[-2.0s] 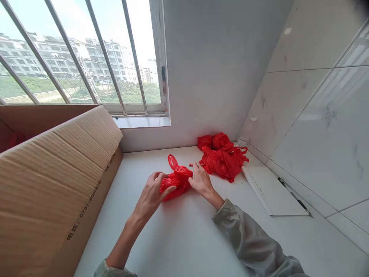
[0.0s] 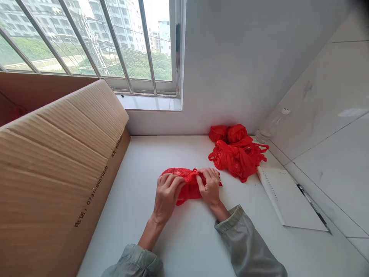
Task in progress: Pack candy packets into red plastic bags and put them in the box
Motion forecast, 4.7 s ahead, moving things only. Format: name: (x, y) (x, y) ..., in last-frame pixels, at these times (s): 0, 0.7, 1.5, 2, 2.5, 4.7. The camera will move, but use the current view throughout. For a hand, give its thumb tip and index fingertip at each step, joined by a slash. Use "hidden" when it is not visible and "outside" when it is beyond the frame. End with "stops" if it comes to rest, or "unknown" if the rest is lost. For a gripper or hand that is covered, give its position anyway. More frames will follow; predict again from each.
red plastic bag: (187, 185) (182, 183) (171, 185) (173, 190) (176, 197) (172, 193)
left hand: (184, 182)/(183, 182) (166, 170)/(157, 164) (155, 170)/(149, 170) (147, 187)/(145, 176) unknown
right hand: (199, 175)/(196, 175) (204, 180)/(202, 169) (184, 191)/(182, 181) (203, 208)/(191, 174) (200, 205)/(196, 179) (180, 190)/(177, 185)

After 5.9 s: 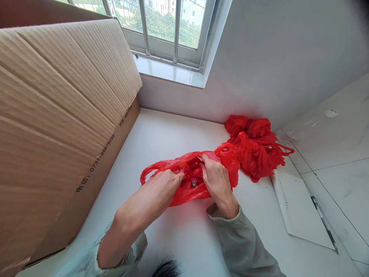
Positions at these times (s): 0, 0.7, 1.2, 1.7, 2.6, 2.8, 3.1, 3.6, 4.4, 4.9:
red plastic bag: (189, 178) (186, 174) (183, 175) (185, 174) (179, 180) (184, 177) (188, 184) (188, 185) (189, 188) (189, 191)
red candy packet with gold print: hidden hidden hidden (255, 167) (236, 173) stops
right hand: (206, 164)/(200, 164) (190, 178)/(186, 173) (195, 174)/(188, 173) (249, 172)/(245, 170) (205, 179)/(196, 185) (210, 184)/(209, 189) (209, 206)/(232, 224) (215, 198)/(212, 196) (252, 178)/(252, 181) (236, 184)/(233, 186)

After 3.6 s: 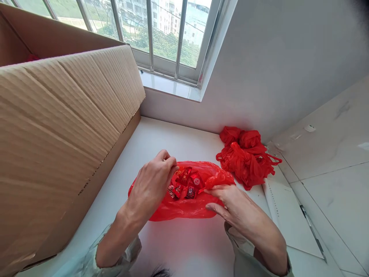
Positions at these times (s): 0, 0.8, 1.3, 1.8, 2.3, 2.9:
red plastic bag: (184, 191) (185, 193) (186, 195) (191, 195) (189, 190) (191, 193)
red candy packet with gold print: hidden (241, 185) (239, 186) (237, 188) (235, 189) (243, 196)
right hand: (209, 204)/(207, 202) (245, 186)/(244, 189) (230, 191)/(227, 194) (229, 190)/(227, 192) (239, 189)/(236, 190) (248, 194)/(244, 201)

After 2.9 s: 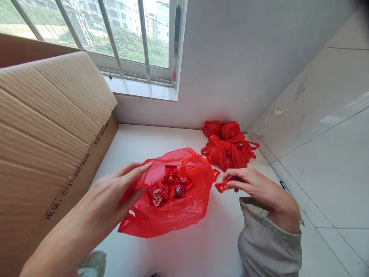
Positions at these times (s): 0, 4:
left hand: (149, 184)/(158, 169) (114, 194)/(136, 176)
right hand: (226, 183)/(224, 190) (230, 158)/(231, 150)

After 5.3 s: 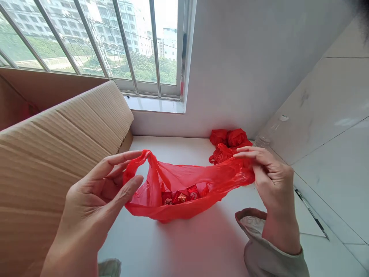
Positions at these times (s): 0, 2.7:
red plastic bag: (182, 191) (195, 192)
left hand: (147, 175)/(137, 154) (199, 204)/(206, 187)
right hand: (257, 161)/(239, 159) (197, 193)/(199, 190)

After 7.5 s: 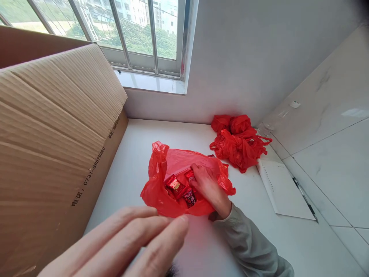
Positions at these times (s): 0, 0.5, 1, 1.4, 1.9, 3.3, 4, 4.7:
red plastic bag: (184, 182) (186, 190) (185, 187) (186, 177) (180, 175) (181, 174) (181, 179) (183, 183)
right hand: (193, 179)/(189, 173) (195, 179)/(183, 180) (234, 169)/(221, 160) (228, 144)/(227, 141) (238, 139)/(235, 131) (184, 148)/(182, 147) (182, 150)/(165, 150) (186, 166)/(176, 159)

